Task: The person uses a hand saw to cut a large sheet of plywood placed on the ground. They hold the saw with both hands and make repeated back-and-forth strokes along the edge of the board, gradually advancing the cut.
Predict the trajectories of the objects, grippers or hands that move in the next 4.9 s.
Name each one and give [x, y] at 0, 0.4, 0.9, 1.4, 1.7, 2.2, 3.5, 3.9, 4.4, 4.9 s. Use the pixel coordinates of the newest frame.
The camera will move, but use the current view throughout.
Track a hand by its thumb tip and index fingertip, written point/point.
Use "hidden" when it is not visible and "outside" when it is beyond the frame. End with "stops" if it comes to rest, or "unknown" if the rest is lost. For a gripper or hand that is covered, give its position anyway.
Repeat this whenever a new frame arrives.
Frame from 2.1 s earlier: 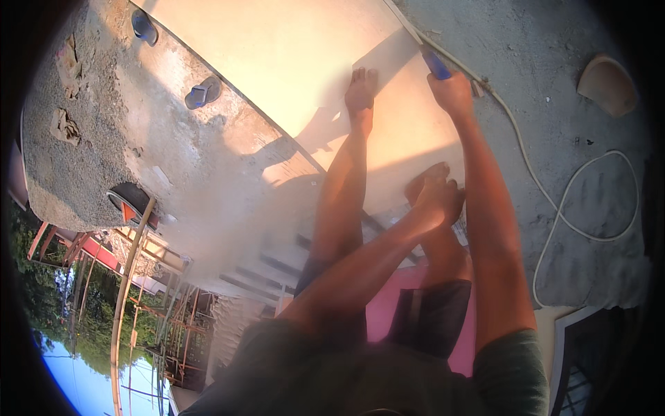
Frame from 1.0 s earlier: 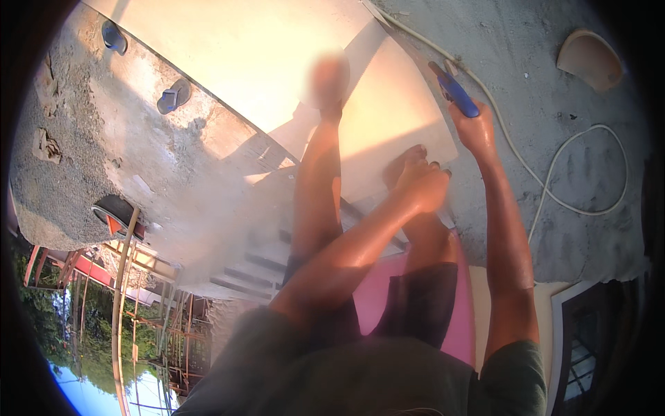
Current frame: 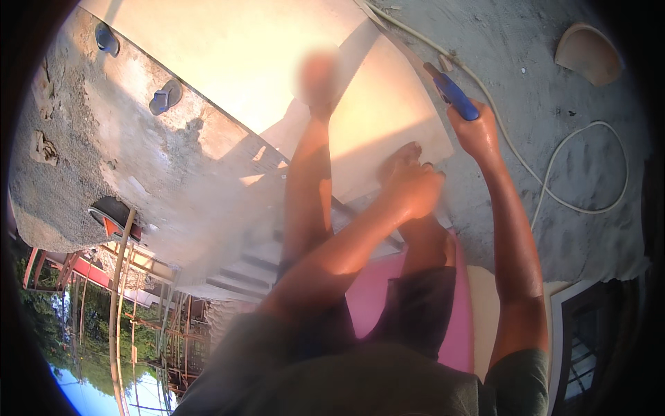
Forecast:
hand saw with blue handle: [436, 78] [441, 92] [444, 95] [450, 90] [456, 77] [423, 50] [420, 40] [432, 51] [426, 51] [436, 67]
left hand: [425, 190]/[433, 183] [432, 186]/[434, 180] [429, 186]/[434, 180] [422, 211]/[429, 206] [434, 204]/[442, 196] [435, 183]/[445, 175] [435, 180]/[442, 174] [439, 179]/[446, 171] [434, 185]/[443, 172] [421, 176]/[435, 165]
right hand: [444, 101]/[449, 109] [450, 115]/[455, 123] [451, 119]/[456, 125] [463, 123]/[466, 129] [469, 101]/[475, 109] [433, 73]/[441, 78] [432, 71]/[439, 77] [443, 81]/[448, 88] [435, 83]/[441, 89] [443, 94]/[449, 101]

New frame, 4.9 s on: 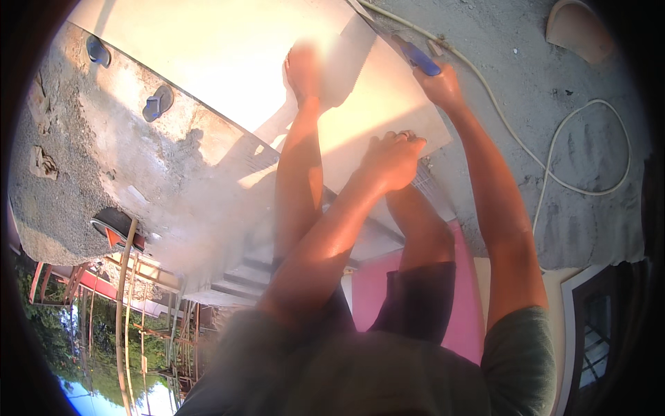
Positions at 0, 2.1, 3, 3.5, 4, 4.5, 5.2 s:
hand saw with blue handle: [403, 47] [412, 63] [399, 88] [411, 82] [430, 100] [415, 81] [410, 60]
left hand: [403, 159]/[416, 146] [406, 162]/[423, 145] [341, 217]/[354, 198] [273, 328]/[281, 313] [434, 202]/[442, 188] [439, 187]/[442, 179] [445, 192]/[448, 182]
right hand: [415, 73]/[422, 80] [424, 85]/[428, 89] [410, 116]/[415, 107] [419, 112]/[424, 107] [445, 131]/[448, 132] [424, 106]/[429, 113] [421, 82]/[426, 86]

